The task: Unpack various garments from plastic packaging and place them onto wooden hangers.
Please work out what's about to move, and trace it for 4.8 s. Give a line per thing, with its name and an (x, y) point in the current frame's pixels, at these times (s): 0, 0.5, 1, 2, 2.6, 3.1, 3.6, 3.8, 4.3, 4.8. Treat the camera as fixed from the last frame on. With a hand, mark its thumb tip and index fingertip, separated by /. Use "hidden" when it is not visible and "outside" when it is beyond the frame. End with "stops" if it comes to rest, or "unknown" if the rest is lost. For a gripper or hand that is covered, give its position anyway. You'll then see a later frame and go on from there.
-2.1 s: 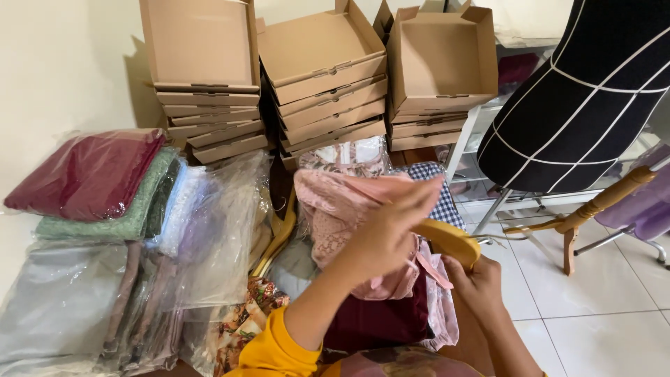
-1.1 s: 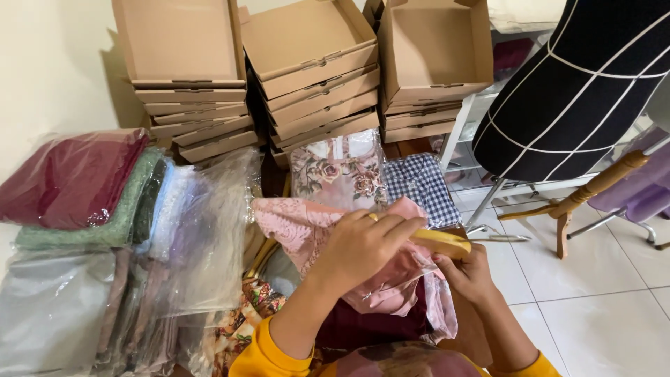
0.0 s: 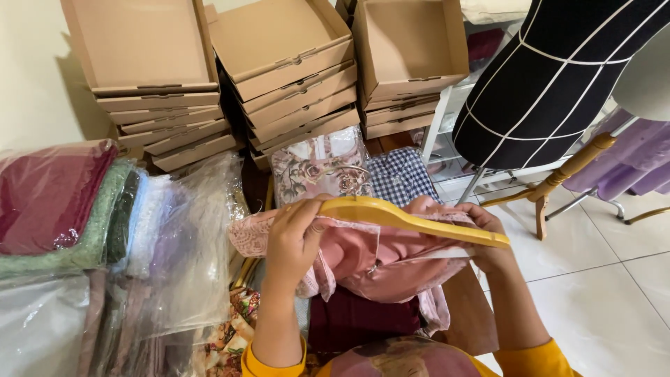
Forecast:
pink satin and lace garment: (366, 257) (355, 254) (352, 250) (360, 250) (365, 246) (366, 210) (368, 208) (367, 226) (355, 234) (357, 232)
wooden hanger: (366, 210) (335, 199) (339, 193) (357, 196) (366, 171) (404, 124) (419, 107) (401, 125) (408, 156) (408, 156)
left hand: (336, 218)/(327, 200) (297, 214)/(292, 196) (311, 213)/(305, 195) (300, 215)/(298, 201) (328, 206)/(301, 175) (383, 232)/(371, 228) (366, 271)/(351, 251) (368, 270)/(362, 250) (376, 265)/(379, 255) (380, 265)/(378, 253)
right hand: (457, 218)/(455, 210) (467, 224)/(463, 217) (478, 206)/(478, 198) (475, 230)/(466, 226) (452, 232)/(454, 216) (465, 229)/(472, 216) (456, 222)/(458, 215) (446, 229)/(444, 227) (402, 254)/(404, 233) (388, 266)/(384, 256)

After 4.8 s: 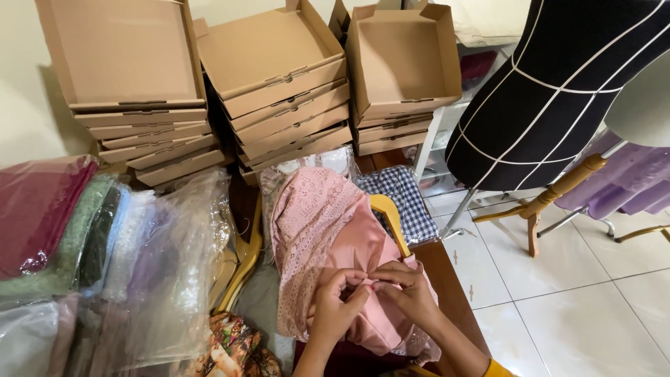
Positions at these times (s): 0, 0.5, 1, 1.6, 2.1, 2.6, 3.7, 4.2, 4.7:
pink satin and lace garment: (343, 254) (343, 255) (348, 262) (353, 273) (372, 278) (373, 299) (358, 233) (278, 203) (309, 223)
wooden hanger: (384, 206) (384, 206) (384, 206) (384, 206) (436, 210) (389, 226) (388, 131) (301, 111) (333, 164)
left hand: (367, 290)/(365, 277) (368, 290)/(365, 279) (369, 302)/(365, 294) (343, 332)/(346, 319) (326, 247)/(320, 222) (287, 247)/(277, 229) (340, 309)/(331, 279) (225, 205)/(199, 204) (334, 256)/(338, 241)
right hand: (376, 290)/(371, 278) (375, 286)/(370, 275) (393, 262)/(389, 253) (407, 296)/(415, 285) (449, 261)/(458, 237) (461, 255)/(465, 238) (443, 217)/(453, 203) (368, 190)/(379, 175) (373, 223)/(382, 223)

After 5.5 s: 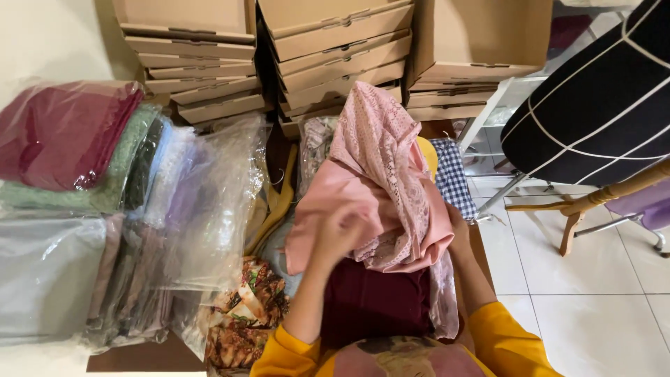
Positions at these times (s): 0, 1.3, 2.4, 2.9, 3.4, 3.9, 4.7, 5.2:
wooden hanger: (278, 203) (251, 183) (474, 223) (423, 223) (437, 211) (403, 233) (388, 239) (473, 193)
maroon zippered garment: (377, 304) (377, 304) (377, 304) (377, 304) (377, 304) (380, 299) (368, 281) (386, 264)
left hand: (361, 222)/(369, 209) (245, 203)/(238, 182) (404, 286)/(382, 246) (367, 257)/(358, 253) (370, 262)/(361, 247) (398, 291)/(390, 275) (380, 280)/(365, 266) (358, 303)/(344, 298)
right hand: (436, 216)/(441, 203) (388, 229)/(392, 209) (472, 248)/(478, 249) (422, 253)/(431, 246) (429, 243)/(438, 237) (397, 272)/(391, 259) (377, 275)/(378, 269) (421, 235)/(424, 236)

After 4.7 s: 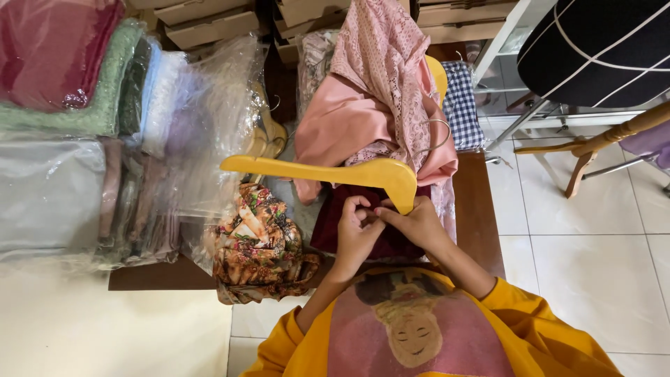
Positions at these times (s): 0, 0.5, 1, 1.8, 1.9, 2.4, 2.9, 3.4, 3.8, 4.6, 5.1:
wooden hanger: (393, 177) (487, 119) (454, 160) (494, 197) (482, 191) (458, 195) (432, 139) (417, 157) (404, 142) (368, 152) (385, 141)
maroon zippered garment: (372, 220) (390, 202) (390, 221) (367, 196) (377, 201) (399, 233) (387, 224) (361, 222) (369, 214) (376, 210) (371, 200)
left hand: (384, 218)/(369, 205) (361, 241)/(348, 237) (374, 203)/(366, 190) (299, 175)/(311, 124) (315, 214)/(331, 144) (407, 203)/(418, 175) (366, 183)/(358, 148) (339, 187)/(324, 157) (334, 178)/(322, 148) (295, 185)/(307, 155) (308, 183)/(322, 155)
right hand: (381, 213)/(382, 208) (427, 167)/(430, 169) (422, 199)/(421, 193) (500, 224)/(502, 221) (477, 217)/(480, 212) (462, 212)/(457, 208) (478, 194)/(502, 196) (415, 211)/(408, 186) (418, 199)/(420, 175) (502, 155)/(503, 145) (500, 144)/(514, 145)

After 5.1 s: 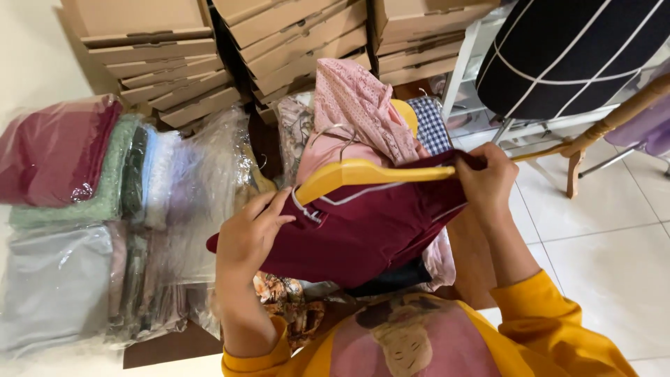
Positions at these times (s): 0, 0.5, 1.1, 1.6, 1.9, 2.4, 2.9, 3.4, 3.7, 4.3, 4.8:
wooden hanger: (348, 173) (385, 213) (368, 168) (357, 169) (347, 160) (341, 182) (325, 180) (323, 183) (321, 197) (348, 115) (367, 82)
maroon zippered garment: (351, 228) (366, 240) (361, 235) (365, 239) (372, 238) (373, 242) (367, 229) (357, 236) (368, 241) (356, 197) (362, 178)
left hand: (281, 222)/(289, 195) (310, 260)/(323, 222) (299, 209)/(297, 173) (301, 203)/(299, 175) (332, 195)/(322, 162) (312, 210)/(319, 185) (291, 203)/(292, 186) (300, 198)/(300, 175) (276, 189)/(292, 164) (338, 213)/(307, 186) (349, 218)/(338, 215)
right hand: (458, 158)/(469, 157) (456, 154)/(465, 154) (431, 216)/(432, 210) (457, 210)/(451, 188) (464, 197)/(464, 185) (496, 185)/(494, 180) (464, 188)/(457, 177) (434, 206)/(438, 171) (438, 207)/(434, 189) (441, 179)/(448, 157) (434, 124)/(440, 127)

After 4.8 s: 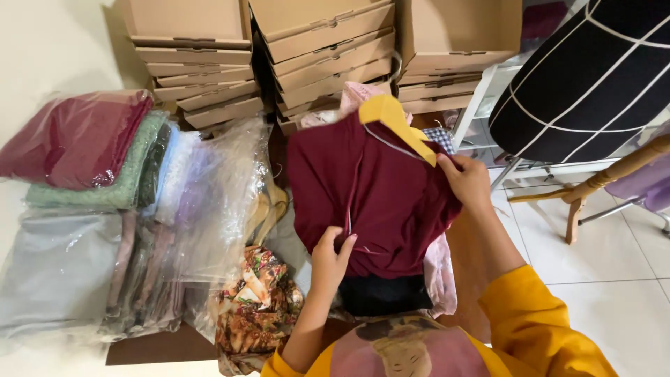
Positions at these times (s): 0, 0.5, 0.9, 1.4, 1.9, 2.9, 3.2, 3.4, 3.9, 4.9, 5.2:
wooden hanger: (385, 111) (356, 133) (348, 138) (348, 138) (348, 138) (348, 138) (348, 138) (348, 138) (348, 138) (376, 160) (374, 154)
maroon zippered garment: (368, 199) (352, 210) (352, 206) (348, 200) (352, 204) (348, 203) (345, 196) (348, 199) (353, 222) (366, 240) (360, 240)
left hand: (353, 236)/(342, 232) (354, 261)/(346, 254) (352, 260)/(344, 236) (319, 257)/(313, 233) (325, 259)/(328, 256) (338, 263)/(328, 250) (341, 263)/(330, 246) (353, 273)/(335, 244) (360, 312)/(355, 293) (280, 201)/(278, 196) (260, 206)/(271, 197)
right hand: (440, 156)/(445, 159) (402, 151)/(405, 141) (359, 270)/(357, 257) (423, 245)/(414, 222) (446, 167)/(442, 160) (348, 269)/(349, 254) (347, 264)/(346, 255) (350, 269)/(350, 262) (388, 195)/(388, 191) (438, 207)/(449, 184) (433, 205)/(442, 184)

